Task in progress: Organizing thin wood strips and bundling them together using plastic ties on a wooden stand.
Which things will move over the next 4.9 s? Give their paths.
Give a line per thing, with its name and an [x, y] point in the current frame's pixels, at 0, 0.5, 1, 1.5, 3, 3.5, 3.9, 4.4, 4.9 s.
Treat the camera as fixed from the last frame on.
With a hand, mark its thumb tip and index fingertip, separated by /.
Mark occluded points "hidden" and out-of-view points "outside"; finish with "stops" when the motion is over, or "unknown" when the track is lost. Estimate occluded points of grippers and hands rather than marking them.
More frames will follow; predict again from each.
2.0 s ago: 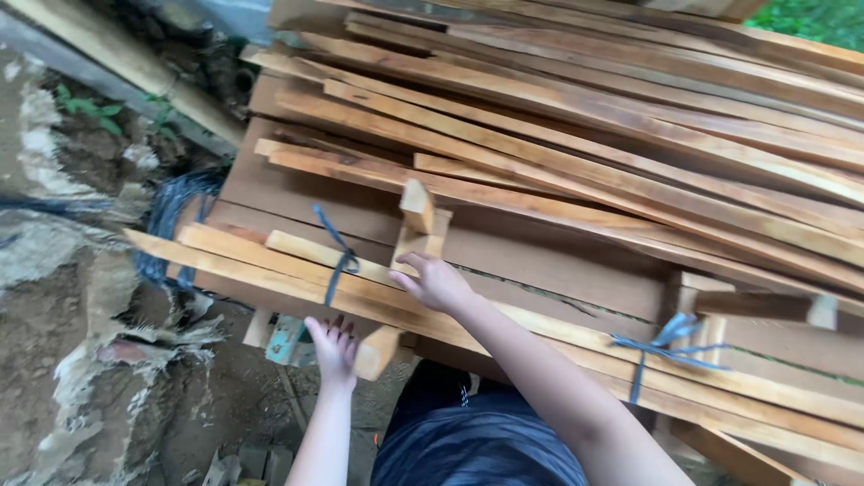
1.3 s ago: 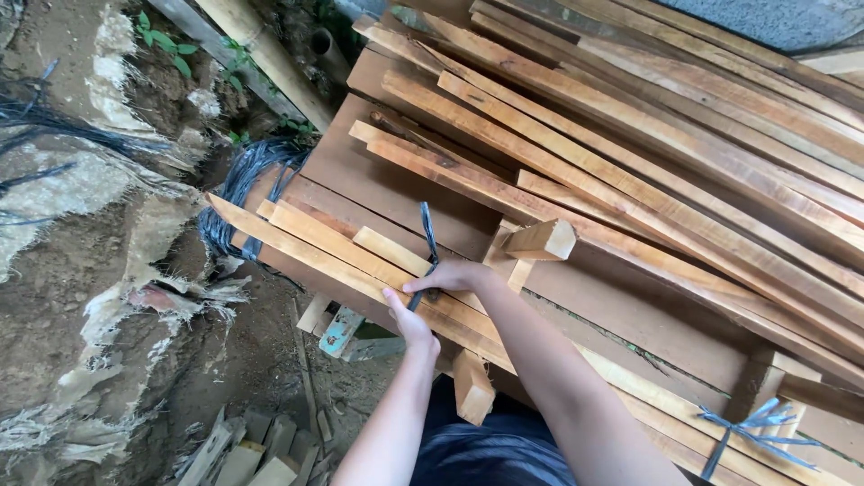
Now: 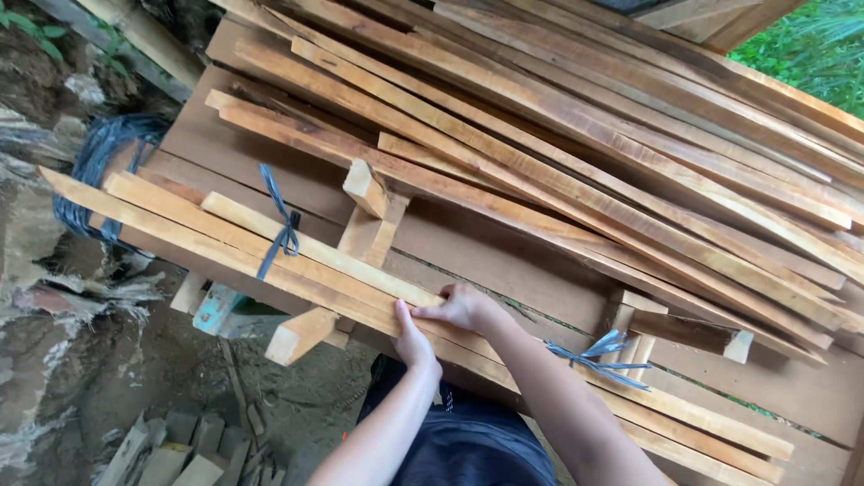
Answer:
tied bundle of thin wood strips: [421, 317] [421, 317] [421, 317] [421, 317] [443, 328] [517, 397] [633, 474] outside outside
left hand: [402, 299]/[403, 316] [402, 302]/[402, 317] [402, 304]/[408, 322] [375, 308]/[380, 312] [394, 326]/[405, 312] [468, 428]/[494, 398] outside outside outside
right hand: [414, 312]/[439, 307] [447, 306]/[456, 297] [490, 332]/[494, 323] [498, 399]/[526, 370] [527, 392]/[542, 340] outside/[696, 444] outside outside outside

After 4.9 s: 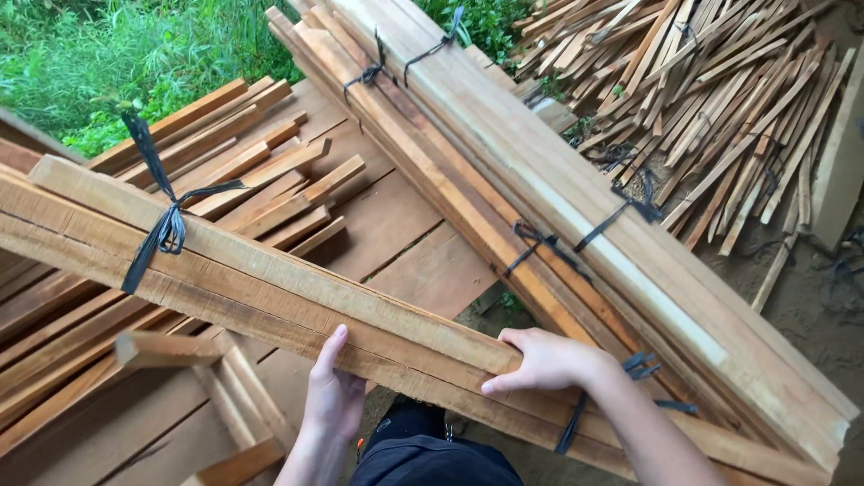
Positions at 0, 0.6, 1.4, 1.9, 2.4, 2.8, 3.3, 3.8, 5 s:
tied bundle of thin wood strips: [412, 348] [396, 236] [399, 221] [403, 218] [400, 209] [402, 204] [406, 196] [409, 188] [408, 184]
left hand: [338, 334]/[356, 328] [361, 192]/[350, 211] [364, 213]/[354, 222] [361, 211]/[355, 219] [348, 204]/[357, 219] [356, 201]/[349, 213] [356, 196]/[345, 211] [356, 191]/[347, 203] [361, 242]/[375, 246]
right hand: [488, 392]/[505, 363] [446, 297]/[466, 297] [442, 282]/[459, 285] [398, 314]/[448, 253] [411, 303]/[426, 247] [405, 304]/[426, 251] [403, 296]/[422, 247] [402, 288]/[424, 239] [399, 286]/[420, 239]

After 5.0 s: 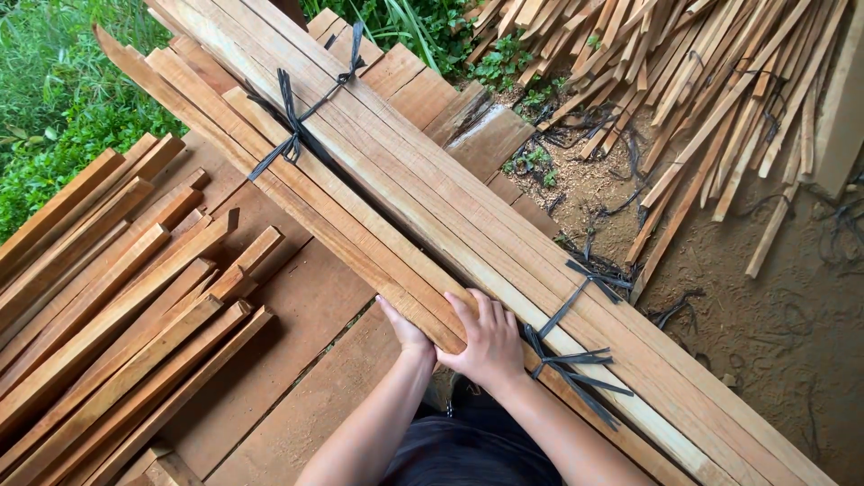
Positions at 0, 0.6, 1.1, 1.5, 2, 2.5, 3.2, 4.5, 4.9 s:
tied bundle of thin wood strips: [412, 281] [405, 292] [402, 296] [421, 287] [557, 102] stops
left hand: [384, 293]/[403, 282] [415, 300]/[395, 310] [416, 310]/[395, 313] [429, 307]/[383, 312] [418, 326]/[370, 310] [468, 413]/[421, 401] outside outside outside
right hand: [436, 349]/[449, 292] [483, 261]/[520, 235] [471, 259]/[503, 240] [489, 258]/[512, 218] [474, 315]/[481, 274] [548, 385]/[547, 345] [487, 485]/[472, 450] outside outside

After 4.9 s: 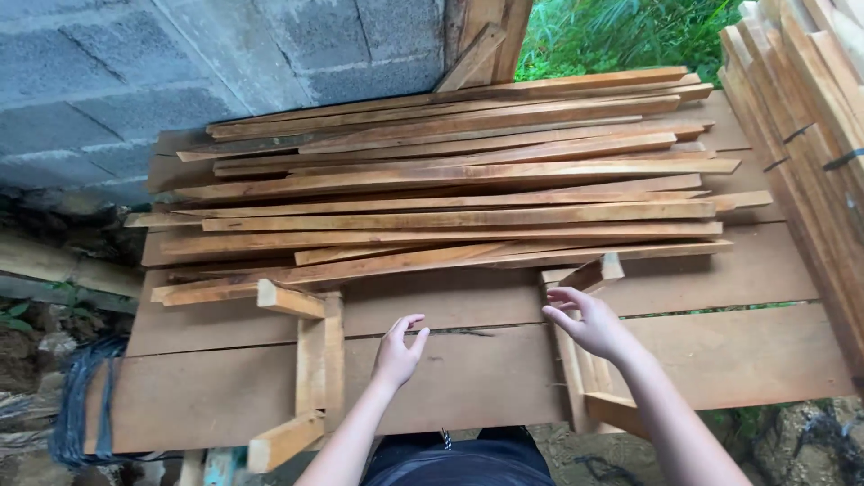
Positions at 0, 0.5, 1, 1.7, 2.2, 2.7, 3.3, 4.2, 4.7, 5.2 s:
long tan wood strip with saw marks: [459, 217] [459, 217] [459, 217] [449, 222] [439, 228] [434, 279] [446, 325] [437, 372] [434, 391] [436, 393]
left hand: [426, 333]/[424, 319] [403, 328]/[401, 316] [419, 300]/[416, 289] [401, 246]/[398, 221] [381, 246]/[380, 232] [359, 308]/[362, 289] [390, 344]/[392, 327] [391, 383]/[383, 360] [391, 394]/[382, 377] [393, 397]/[382, 379]
right hand: [552, 312]/[548, 294] [488, 328]/[491, 313] [483, 289]/[487, 277] [487, 239]/[492, 208] [485, 245]/[493, 229] [485, 285]/[506, 265] [474, 333]/[483, 318] [476, 379]/[481, 361] [475, 396]/[481, 377] [477, 397]/[482, 379]

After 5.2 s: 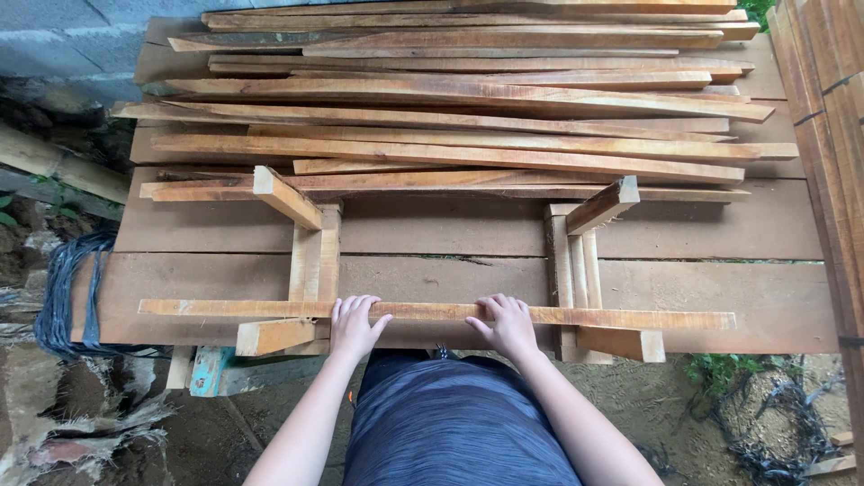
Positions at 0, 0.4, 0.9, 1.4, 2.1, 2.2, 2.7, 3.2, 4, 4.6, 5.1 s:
long reddish-orange wood strip: [448, 155] [448, 155] [448, 155] [450, 156] [447, 132] [448, 126] [469, 153] [463, 162] [436, 248] [432, 263] [429, 299]
shorter golden wood strip: [375, 166] [375, 166] [375, 166] [375, 166] [420, 152] [419, 145] [416, 161] stops
left hand: [389, 318]/[378, 301] [387, 319]/[380, 305] [387, 334]/[374, 323] [420, 185]/[417, 177] [387, 158]/[381, 133] [381, 155]/[374, 128] [405, 178]/[386, 121] [392, 178]/[388, 142] [392, 261]/[391, 242] [396, 273]/[388, 253] [397, 314]/[385, 286]
right hand: [472, 322]/[479, 305] [471, 322]/[479, 308] [475, 291]/[480, 294] [496, 174]/[503, 159] [504, 151]/[511, 121] [508, 144]/[515, 113] [527, 182]/[539, 151] [545, 188]/[563, 159] [494, 260]/[496, 239] [486, 269]/[496, 257] [486, 306]/[495, 292]

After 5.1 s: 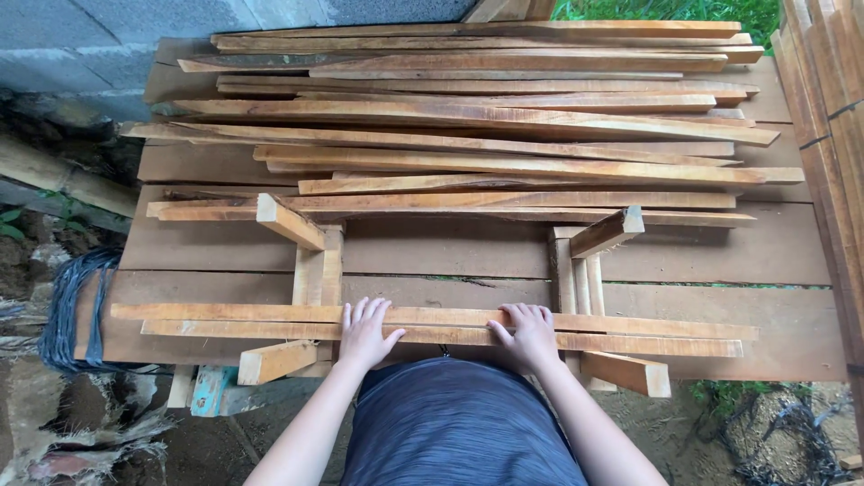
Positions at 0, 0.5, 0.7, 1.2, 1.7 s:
long reddish-orange wood strip: [435, 317] [443, 320] [440, 321] [444, 321] [445, 335]
left hand: [402, 332]/[390, 304] [404, 340]/[394, 305] [403, 338]/[391, 303] [403, 335]/[392, 316] [415, 335]/[404, 318]
right hand: [492, 325]/[501, 311] [477, 332]/[487, 318] [468, 332]/[479, 316] [463, 321]/[480, 316] [485, 286]/[491, 278]

